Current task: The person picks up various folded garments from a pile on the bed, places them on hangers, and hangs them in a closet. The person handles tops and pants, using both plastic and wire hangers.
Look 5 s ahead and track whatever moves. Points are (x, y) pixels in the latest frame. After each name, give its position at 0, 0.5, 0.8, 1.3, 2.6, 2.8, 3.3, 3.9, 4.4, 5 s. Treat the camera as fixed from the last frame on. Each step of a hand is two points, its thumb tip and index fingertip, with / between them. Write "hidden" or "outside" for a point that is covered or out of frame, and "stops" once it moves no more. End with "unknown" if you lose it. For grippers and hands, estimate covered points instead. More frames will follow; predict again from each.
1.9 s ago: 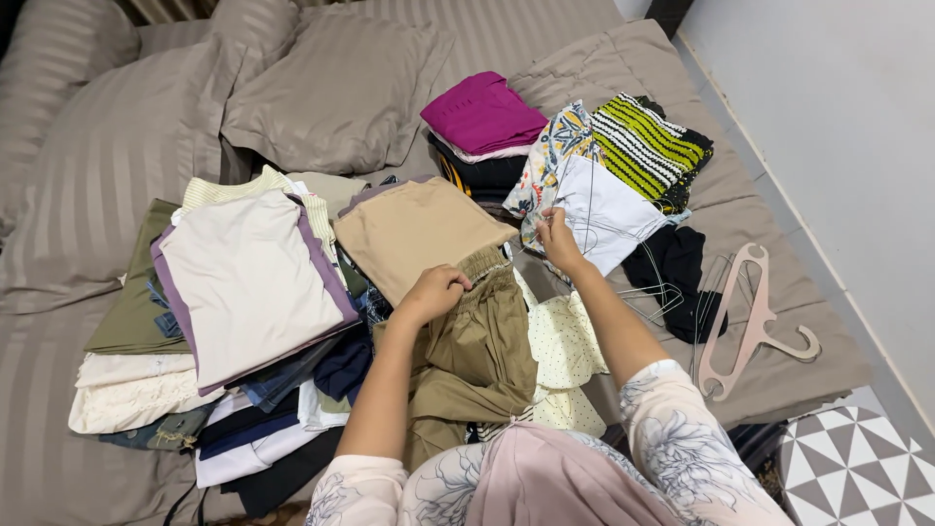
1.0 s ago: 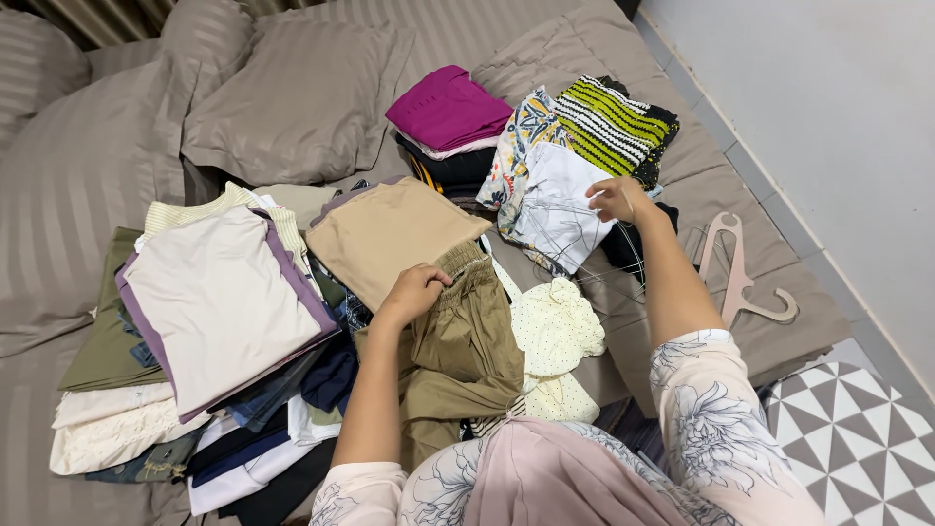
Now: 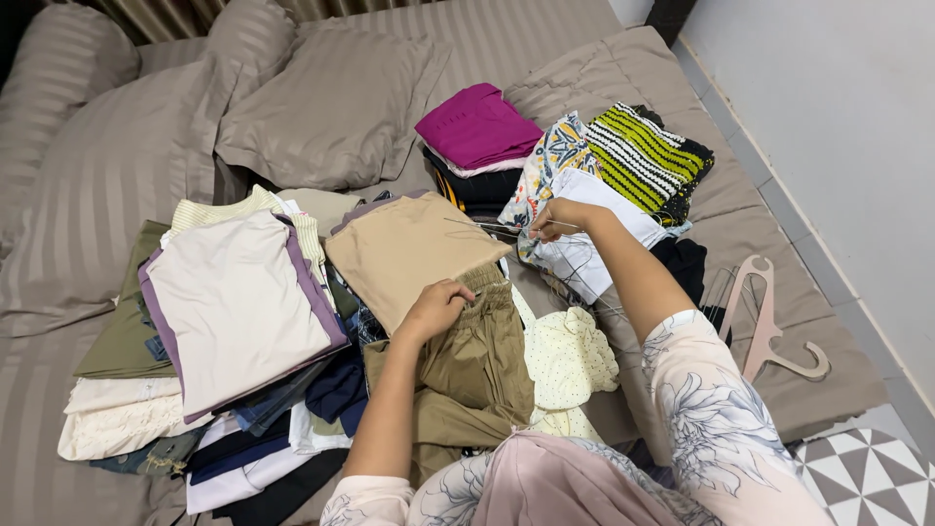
khaki elastic-waist pants: (467, 365) (473, 355) (473, 355) (456, 371) (484, 504) outside outside outside outside outside
thin wire hanger: (514, 234) (503, 240) (497, 237) (532, 234) outside outside outside outside outside outside
left hand: (460, 299)/(470, 297) (467, 252)/(456, 256) (458, 257)/(450, 265) (445, 303)/(430, 275) (393, 450)/(430, 430) outside outside outside outside outside
right hand: (542, 237)/(532, 236) (543, 211)/(536, 205) (526, 216)/(533, 194) (550, 186)/(561, 193) (677, 521)/outside outside outside outside unknown

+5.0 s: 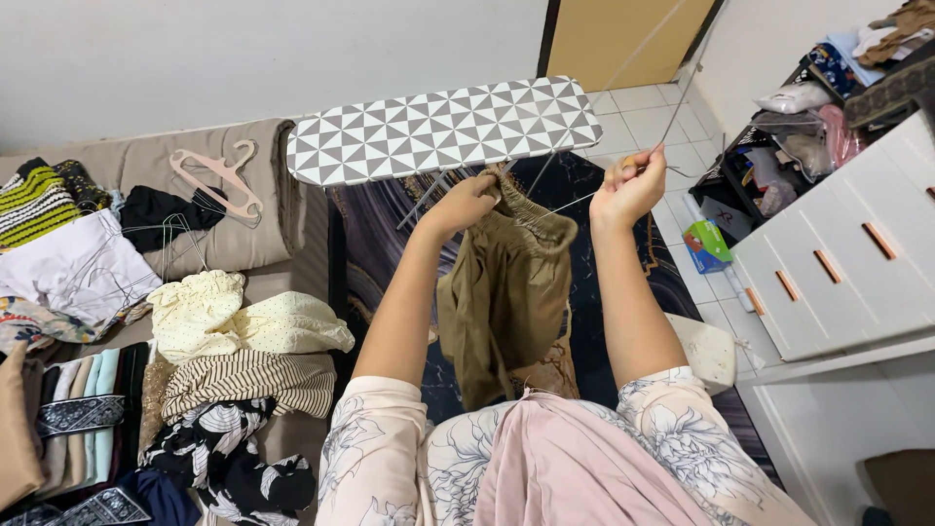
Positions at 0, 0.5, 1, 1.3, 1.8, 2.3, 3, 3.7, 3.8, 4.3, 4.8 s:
khaki elastic-waist pants: (504, 285) (496, 296) (467, 264) (460, 252) (499, 266) (538, 268) (638, 296) (782, 367) (813, 391) outside outside
thin wire hanger: (621, 146) (558, 189) (524, 181) (509, 176) (502, 178) (588, 170) (728, 197) outside outside outside outside
left hand: (491, 201)/(492, 178) (482, 213)/(500, 193) (444, 201)/(466, 173) (397, 198)/(411, 186) (429, 201)/(448, 183) (451, 196)/(457, 190) (642, 178)/(637, 177) (842, 252)/(834, 248) (872, 275)/(862, 272) outside outside
right hand: (665, 149)/(643, 165) (584, 161)/(581, 185) (542, 165)/(546, 185) (530, 169)/(540, 188) (489, 175)/(510, 179) (589, 149)/(606, 171) (778, 250)/(771, 226) outside outside outside outside

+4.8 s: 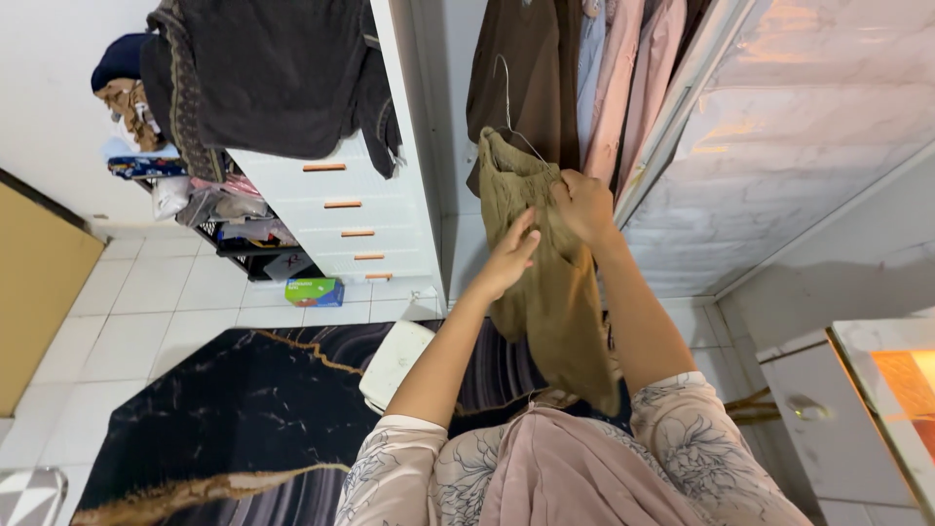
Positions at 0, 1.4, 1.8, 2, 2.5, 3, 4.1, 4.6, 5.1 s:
khaki elastic-waist pants: (548, 263) (478, 98) (482, 94) (486, 102) (497, 114) (478, 129) (478, 129) (478, 129) hidden
thin wire hanger: (511, 134) outside outside outside outside hidden hidden hidden hidden
left hand: (537, 234)/(532, 210) (511, 59)/(501, 46) (506, 51)/(507, 44) (502, 49)/(505, 48) (485, 97)/(494, 94) (435, 177)/(452, 177) (274, 385)/(267, 373) outside outside
right hand: (558, 182)/(564, 190) (526, 21)/(524, 23) (522, 21)/(526, 27) (521, 25)/(526, 26) (521, 72)/(537, 56) (510, 184)/(520, 172) (356, 294)/(358, 271) (183, 512)/(165, 492) outside

